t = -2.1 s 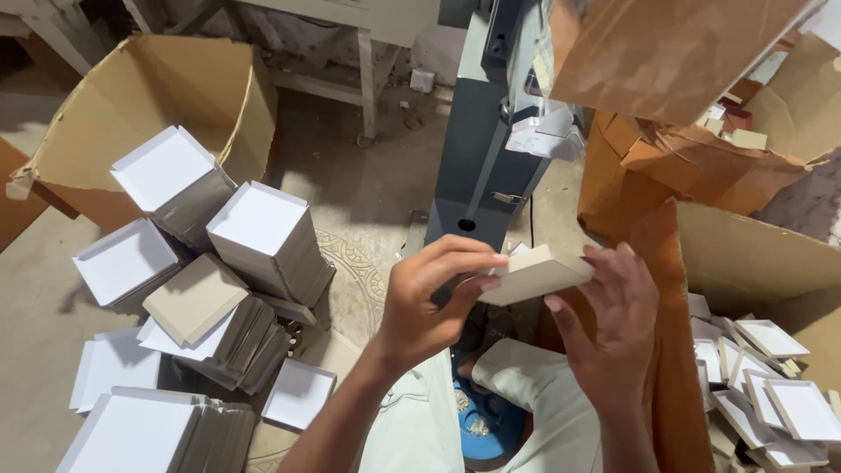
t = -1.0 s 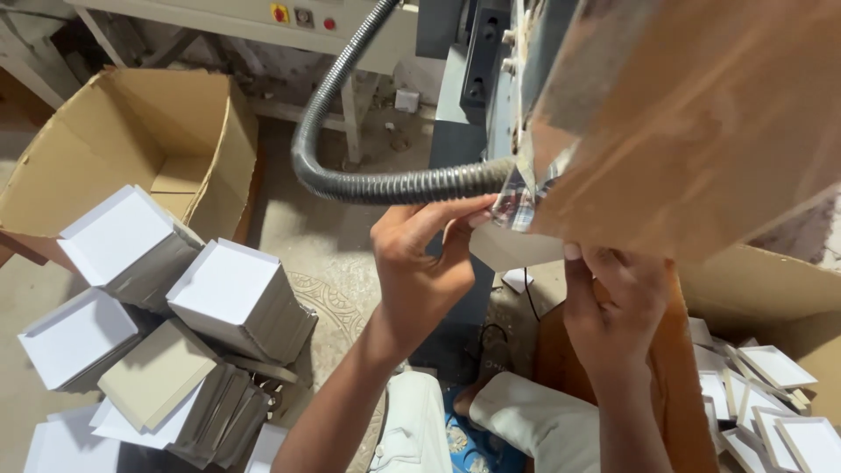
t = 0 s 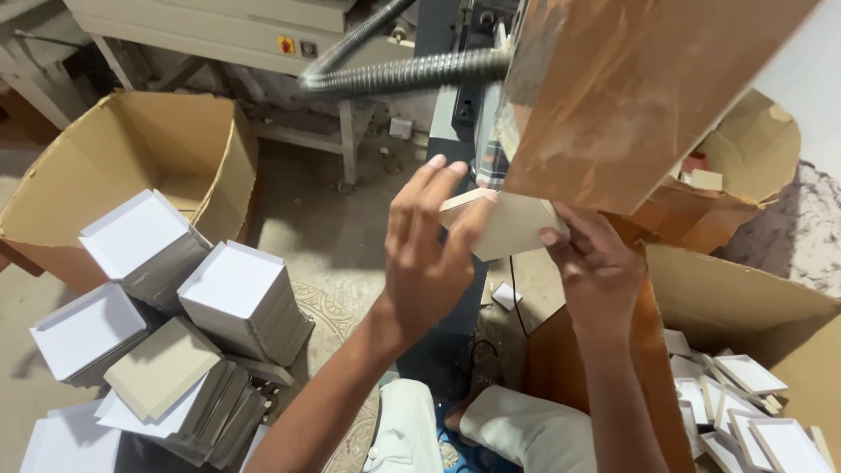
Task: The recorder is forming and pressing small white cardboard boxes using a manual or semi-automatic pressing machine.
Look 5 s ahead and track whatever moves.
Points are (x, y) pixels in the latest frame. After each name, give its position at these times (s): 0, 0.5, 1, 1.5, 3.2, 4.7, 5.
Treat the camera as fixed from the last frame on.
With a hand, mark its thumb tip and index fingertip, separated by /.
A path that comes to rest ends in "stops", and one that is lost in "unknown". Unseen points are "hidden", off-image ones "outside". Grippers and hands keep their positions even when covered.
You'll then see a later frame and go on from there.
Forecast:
shallow white-lined cardboard box: (510, 223) (513, 224) (526, 253) (561, 376) hidden hidden hidden
shallow white-lined cardboard box: (255, 448) hidden hidden hidden (270, 461) (515, 332) (533, 354)
left hand: (467, 213)/(489, 194) (456, 207)/(472, 184) (490, 287)/(458, 184) outside/(472, 259) outside/(305, 467) (503, 359)/(488, 295) (492, 366)/(492, 343)
right hand: (547, 237)/(558, 208) (556, 230)/(568, 209) (559, 293)/(568, 269) (568, 455)/(617, 399) outside (572, 362)/(579, 327) (581, 391)/(615, 321)

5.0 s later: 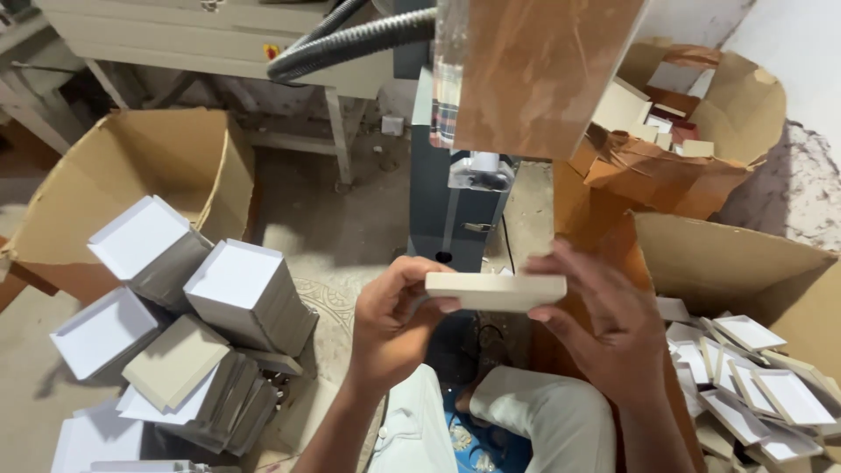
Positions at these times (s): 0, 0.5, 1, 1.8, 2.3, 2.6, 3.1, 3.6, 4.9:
shallow white-lined cardboard box: (495, 290) (523, 293) (496, 305) (498, 343) (496, 348) (624, 307) hidden hidden hidden
beige and white cardboard box blank: (176, 363) (176, 363) (176, 363) (176, 363) (176, 363) (176, 363) (176, 363) (178, 349) (473, 370)
left hand: (460, 304)/(456, 283) (471, 307)/(465, 285) (458, 312)/(453, 294) (457, 326)/(455, 310) (460, 327)/(459, 312) (428, 369)/(424, 346) (237, 380)/(191, 363) (229, 356)/(185, 345) (459, 382)/(459, 357)
right hand: (531, 310)/(555, 246) (535, 321)/(546, 269) (552, 321)/(559, 277) (562, 389)/(555, 385) (559, 401)/(554, 391) (640, 349)/(641, 342) (701, 400)/(699, 378) (663, 462)/(659, 424) (514, 366)/(502, 349)

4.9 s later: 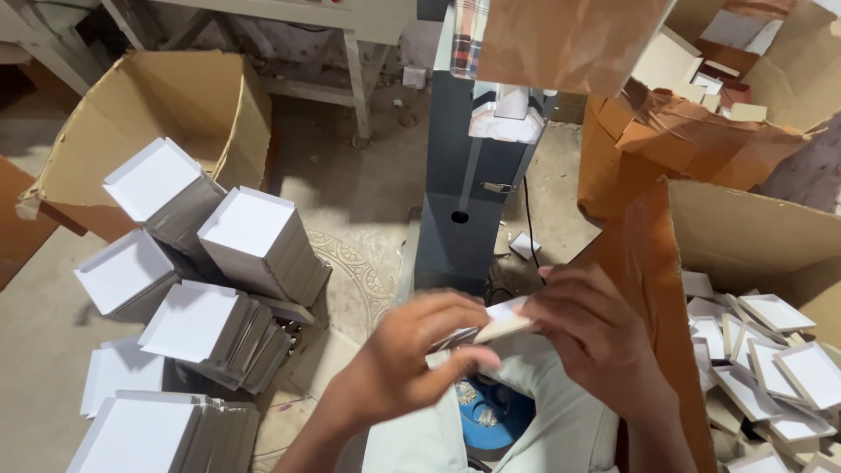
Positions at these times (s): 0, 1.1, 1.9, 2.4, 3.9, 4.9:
beige and white cardboard box blank: (493, 325) (474, 112) (477, 115) (477, 105) (479, 171) hidden
left hand: (477, 336)/(479, 310) (436, 126)/(453, 83) (434, 123)/(451, 90) (446, 118)/(456, 89) (443, 250)/(431, 101) (356, 394)/(314, 343)
right hand: (534, 326)/(524, 307) (538, 133)/(541, 110) (539, 139)/(539, 114) (541, 139)/(548, 104) (526, 228)/(523, 220) (804, 434)/(797, 413)

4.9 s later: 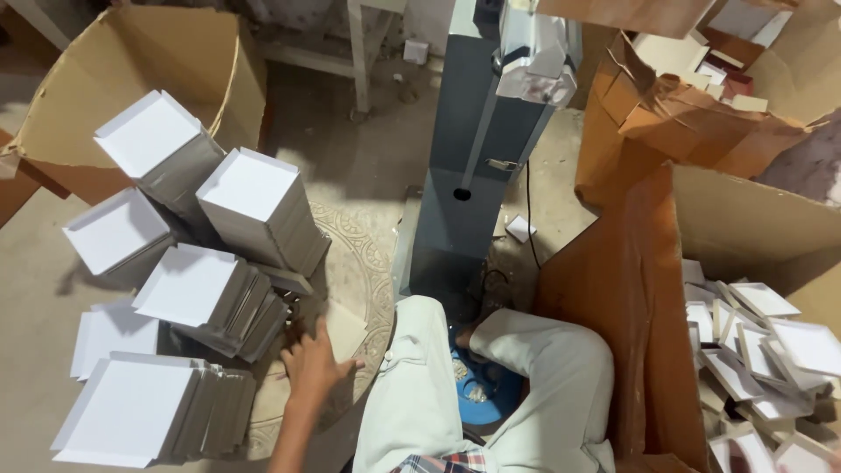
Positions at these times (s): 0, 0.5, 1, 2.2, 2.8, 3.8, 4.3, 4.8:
beige and white cardboard box blank: (335, 334) (396, 312) (542, 59) outside outside (550, 8) (573, 50) (506, 228)
left hand: (364, 362)/(322, 311) (395, 332)/(394, 306) (494, 119)/(500, 84) (471, 69)/(490, 33) (505, 77)/(524, 50) (471, 75)/(496, 28) (490, 176)/(472, 55) (455, 347)/(439, 200)
right hand: (795, 410)/(788, 391) (541, 351)/(568, 307) (583, 132)/(600, 98) (574, 88)/(578, 60) (575, 98)/(586, 65) (568, 95)/(586, 62) (558, 191)/(560, 171) (562, 359)/(639, 210)

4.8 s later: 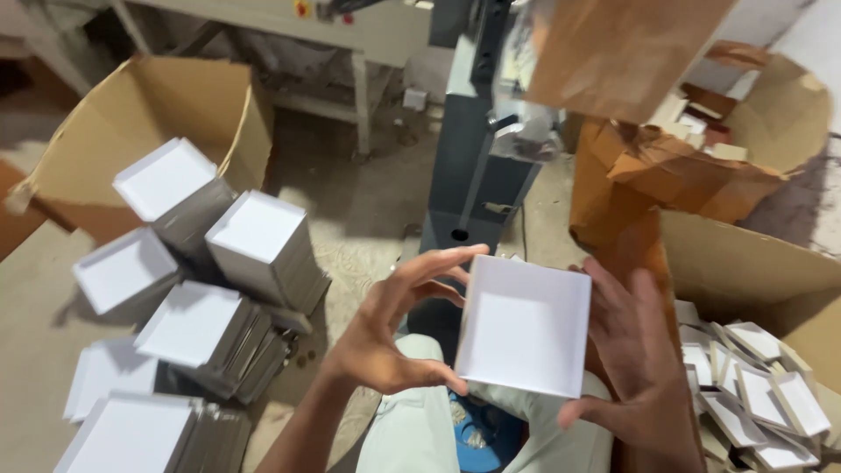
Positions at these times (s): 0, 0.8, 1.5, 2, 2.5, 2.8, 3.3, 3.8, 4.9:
beige and white cardboard box blank: (524, 326) (539, 417) hidden hidden hidden hidden hidden hidden hidden
stack of white box blanks: (210, 338) (210, 338) (210, 338) (225, 328) (226, 338) (228, 333) (232, 330) (300, 341) (321, 334)
beige and white cardboard box blank: hidden hidden hidden hidden hidden hidden hidden (287, 336) (323, 337)
left hand: (459, 400)/(448, 254) (490, 462)/(489, 339) (362, 357)/(353, 318) (187, 323)/(154, 309) (195, 347)/(188, 335) (196, 345)/(192, 327) (216, 318)/(204, 329) (273, 342)/(270, 333) (351, 361)/(344, 362)
right hand: (566, 416)/(638, 270) (575, 472)/(621, 376) unknown

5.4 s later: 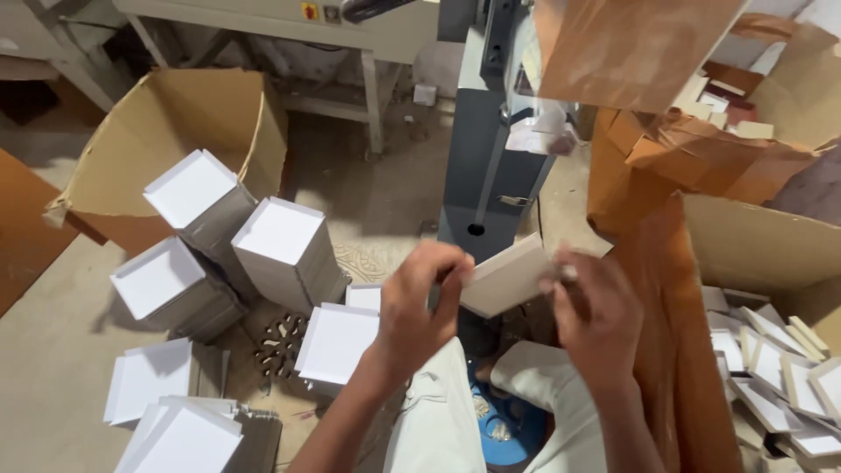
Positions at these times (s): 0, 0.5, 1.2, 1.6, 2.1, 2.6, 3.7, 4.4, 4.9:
beige and white cardboard box blank: (507, 277) (542, 173) (535, 140) (535, 139) (532, 143) (547, 137) (531, 138) (550, 146) hidden
left hand: (466, 264)/(462, 259) (490, 164)/(497, 135) (490, 118)/(513, 90) (481, 132)/(496, 110) (498, 114)/(507, 90) (518, 125)/(536, 103) (483, 121)/(500, 97) (502, 134)/(506, 113) (415, 293)/(394, 281)
right hand: (548, 290)/(549, 253) (571, 181)/(605, 157) (571, 144)/(584, 124) (566, 147)/(599, 118) (574, 140)/(580, 128) (577, 153)/(590, 125) (574, 146)/(585, 116) (610, 178)/(615, 166) (748, 325)/(767, 324)

